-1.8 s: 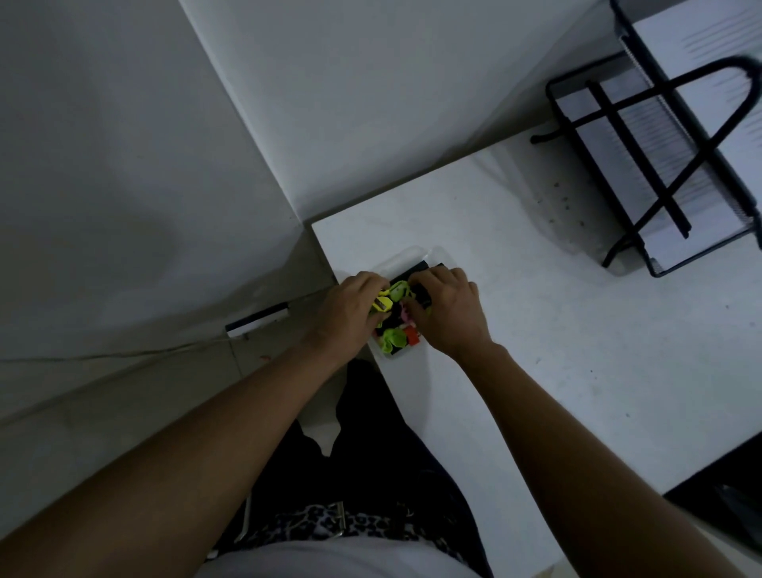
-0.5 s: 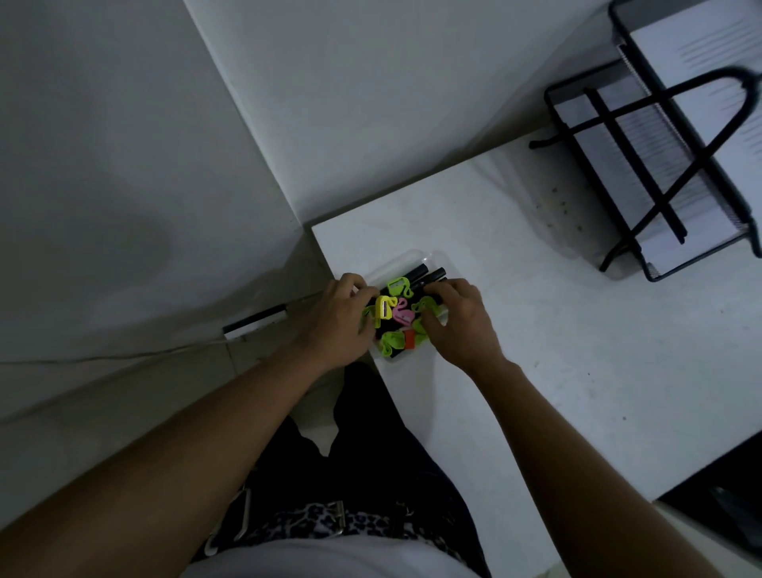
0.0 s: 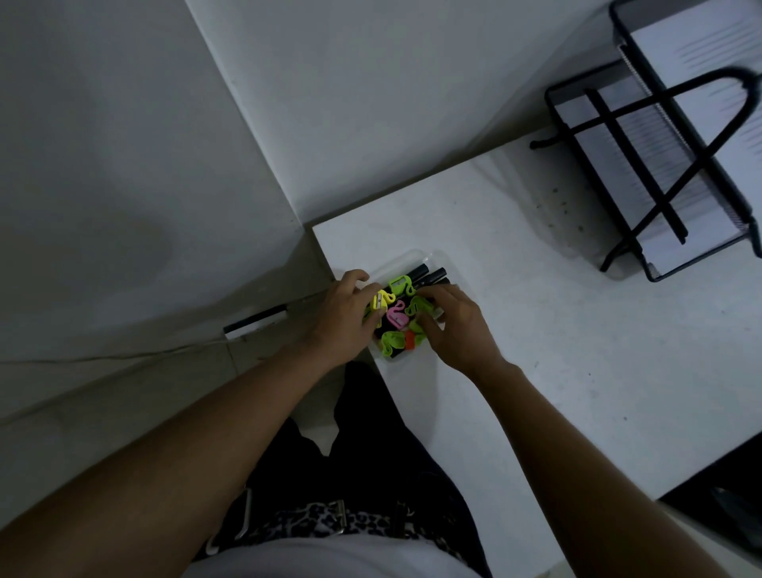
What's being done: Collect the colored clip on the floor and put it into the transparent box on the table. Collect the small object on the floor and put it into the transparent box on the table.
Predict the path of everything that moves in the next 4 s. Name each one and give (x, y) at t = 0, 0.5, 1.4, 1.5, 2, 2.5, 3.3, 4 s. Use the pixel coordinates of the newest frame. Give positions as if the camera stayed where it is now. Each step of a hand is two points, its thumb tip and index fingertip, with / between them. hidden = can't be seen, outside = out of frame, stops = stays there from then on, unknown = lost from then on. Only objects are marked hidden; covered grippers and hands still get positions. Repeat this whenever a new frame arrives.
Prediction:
small green staple box: hidden hidden hidden hidden hidden (262, 409) (262, 409) (290, 393)
left hand: (381, 308)/(378, 283) (369, 307)/(384, 282) (347, 309)/(351, 281) (336, 310)/(340, 283) (226, 389)/(236, 356) (124, 468)/(138, 436) (239, 419)/(239, 403) (264, 396)/(262, 385)
right hand: (421, 315)/(417, 291) (401, 314)/(415, 286) (438, 311)/(427, 280) (430, 308)/(423, 283) (265, 366)/(271, 350) (211, 432)/(224, 409) (272, 411)/(274, 394) (294, 397)/(296, 382)

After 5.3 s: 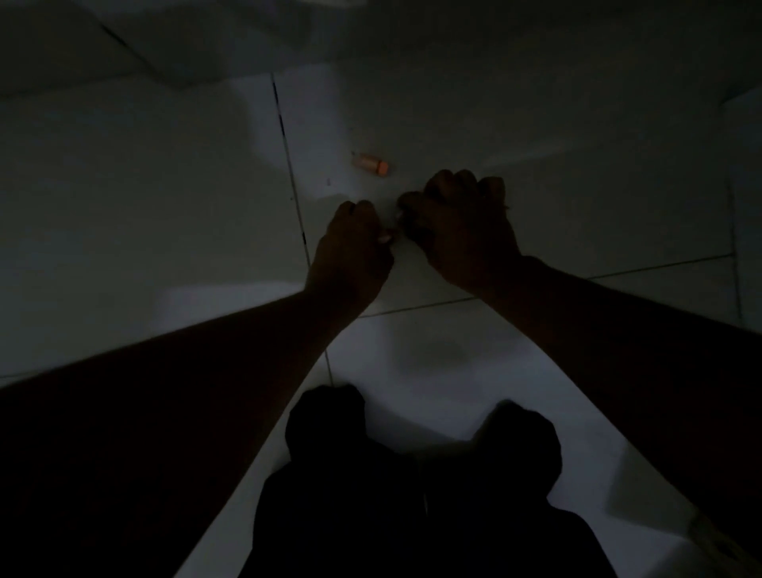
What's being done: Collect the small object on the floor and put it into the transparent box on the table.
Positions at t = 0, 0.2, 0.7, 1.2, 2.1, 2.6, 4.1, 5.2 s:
small green staple box: hidden hidden (481, 253) (481, 253) (481, 253) (481, 253) (567, 247) hidden
orange mini highlighter: (371, 164) (371, 164) hidden hidden (439, 280) (436, 275) (416, 275) hidden
purple mini highlighter: (401, 214) (399, 205) (377, 150) (471, 231) (464, 261) (461, 252) (465, 270) hidden
purple mini highlighter: (386, 238) (382, 245) (373, 263) (391, 228) hidden hidden hidden hidden
brown mini highlighter: (378, 238) (374, 239) (393, 233) (412, 226) (434, 243) (430, 237) (435, 217) hidden
left hand: (386, 240)/(372, 226) (378, 236)/(368, 229) (374, 256)/(382, 247) (420, 229)/(417, 228) (445, 251)/(450, 247) (446, 252)/(449, 242) (465, 228)/(455, 228) unknown
right hand: (415, 224)/(409, 199) (405, 203)/(409, 192) (389, 154)/(384, 137) (465, 244)/(469, 239) (457, 257)/(461, 248) (465, 257)/(454, 250) (546, 274)/(574, 207) unknown

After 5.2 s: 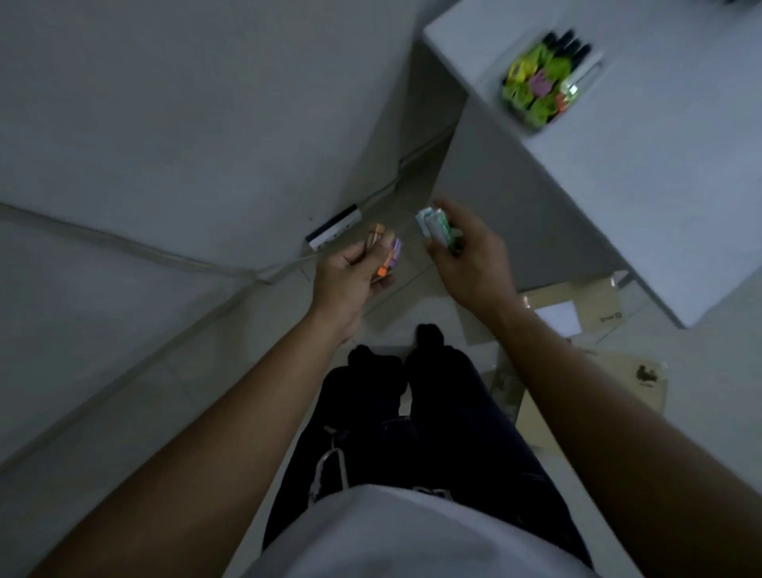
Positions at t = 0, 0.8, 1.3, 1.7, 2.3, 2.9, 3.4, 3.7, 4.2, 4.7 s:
small green staple box: (441, 226) (588, 49) (577, 38) (567, 36) (584, 4) stops
small green staple box: (427, 224) (578, 48) (566, 39) (560, 39) hidden hidden hidden hidden hidden hidden
orange mini highlighter: (385, 266) (510, 79) (526, 41) (527, 28) (554, 12) (612, 34) (615, 37) (603, 45) (600, 52) hidden
purple mini highlighter: (395, 250) (520, 69) (535, 35) (534, 21) (560, 8) (630, 26) (631, 40) (617, 43) (602, 57) (601, 59)
brown mini highlighter: (375, 236) (501, 48) (519, 11) (520, 0) outside hidden hidden hidden hidden hidden
left hand: (390, 240)/(396, 244) (517, 54)/(523, 55) (538, 11)/(533, 22) outside/(530, 11) outside/(563, 1) (626, 11)/(617, 36) (614, 33)/(597, 28) (587, 57)/(587, 41) (592, 63)/(591, 52) (596, 79)/(601, 49)
right hand: (430, 243)/(436, 206) (576, 58)/(595, 25) (572, 50)/(580, 29) (572, 43)/(564, 23) outside (616, 39)/outside (611, 56)/(599, 37) (612, 47)/(591, 35) (616, 38)/(599, 27) (605, 53)/(589, 34)

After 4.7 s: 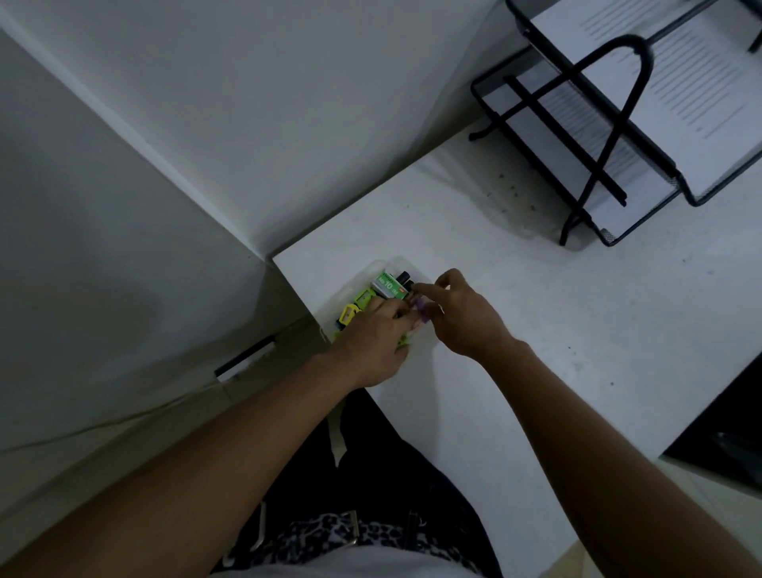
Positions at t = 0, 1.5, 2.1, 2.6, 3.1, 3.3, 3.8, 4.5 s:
orange mini highlighter: hidden (411, 314) (419, 322) (417, 324) (422, 324) (414, 331) (396, 348) (393, 348)
left hand: (410, 342)/(420, 307) (405, 323)/(402, 322) (411, 323)/(410, 322) (409, 323)/(405, 323) (417, 326)/(419, 311) (424, 319)/(419, 309) (402, 314)/(398, 306) (378, 361)/(363, 337)
right hand: (427, 308)/(416, 284) (426, 305)/(414, 293) (430, 299)/(417, 283) (428, 300)/(414, 287) (427, 300)/(417, 287) (427, 296)/(419, 287) (431, 300)/(423, 294) (394, 350)/(398, 339)

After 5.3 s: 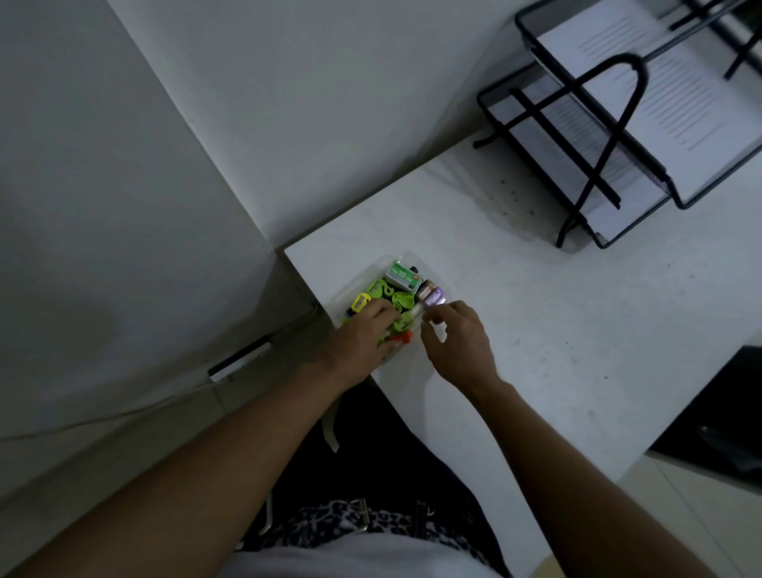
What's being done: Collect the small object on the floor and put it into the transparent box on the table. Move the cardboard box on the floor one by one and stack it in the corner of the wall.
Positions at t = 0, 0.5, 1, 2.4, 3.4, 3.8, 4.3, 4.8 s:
red clip: (401, 337) (397, 336) (397, 321) (395, 327) stops
orange mini highlighter: hidden hidden (407, 336) (404, 468) hidden hidden hidden hidden
left hand: (399, 341)/(399, 318) (397, 338)/(400, 321) (397, 324)/(399, 307) outside outside outside/(420, 551) outside outside
right hand: (426, 326)/(426, 320) (404, 340)/(406, 333) (419, 338)/(417, 328) outside outside outside outside outside

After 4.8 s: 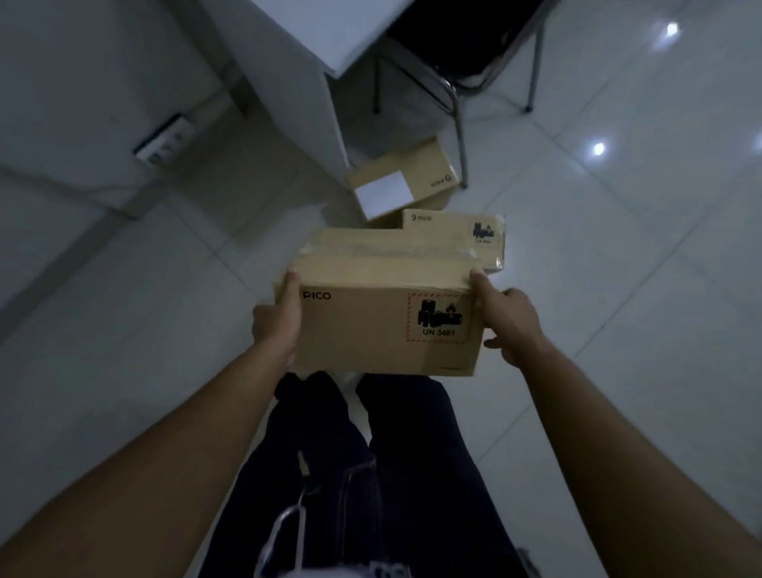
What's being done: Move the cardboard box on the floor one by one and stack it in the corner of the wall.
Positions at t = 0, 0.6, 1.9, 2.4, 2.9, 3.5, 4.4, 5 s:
PICO cardboard box: (385, 301) (43, 434) outside outside outside outside outside outside
left hand: (291, 263)/(280, 303) outside outside outside outside outside outside outside
right hand: (478, 270)/(484, 294) (67, 427)/(152, 391) outside outside outside outside outside outside

